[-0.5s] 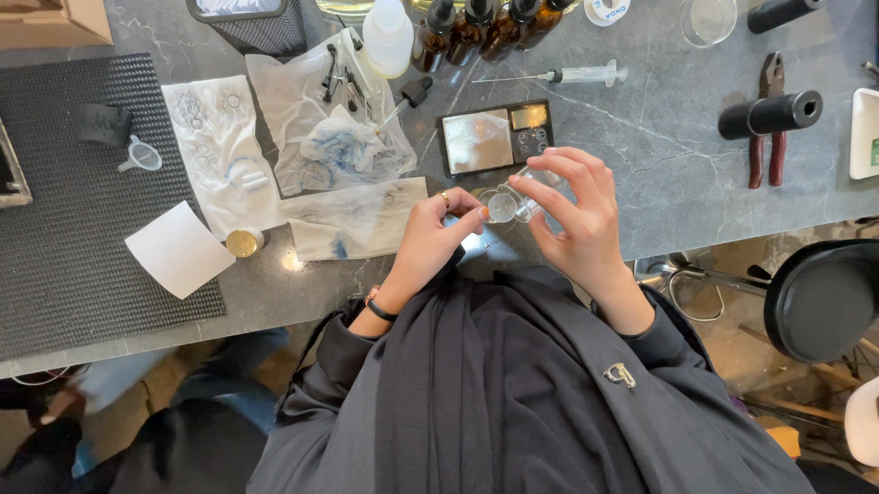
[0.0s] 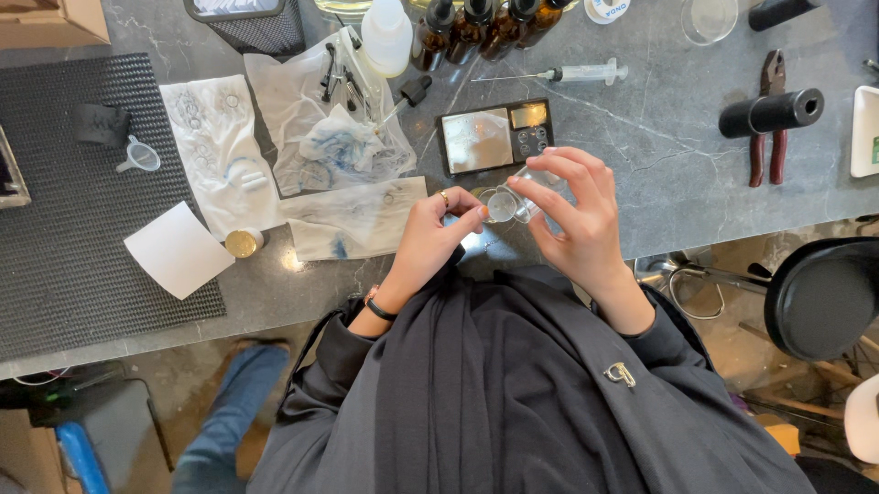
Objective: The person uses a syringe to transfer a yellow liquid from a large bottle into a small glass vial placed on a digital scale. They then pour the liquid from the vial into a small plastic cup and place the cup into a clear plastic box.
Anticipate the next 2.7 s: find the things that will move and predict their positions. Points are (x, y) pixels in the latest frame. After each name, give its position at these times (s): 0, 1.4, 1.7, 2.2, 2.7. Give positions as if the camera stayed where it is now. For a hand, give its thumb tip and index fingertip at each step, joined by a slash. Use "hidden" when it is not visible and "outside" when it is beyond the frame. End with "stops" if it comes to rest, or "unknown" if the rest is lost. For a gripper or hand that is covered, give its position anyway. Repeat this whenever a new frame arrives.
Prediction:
right hand: (544, 198)/(508, 181) (542, 198)/(501, 184) (539, 195)/(503, 185) (538, 197)/(499, 186) (526, 197)/(498, 191)

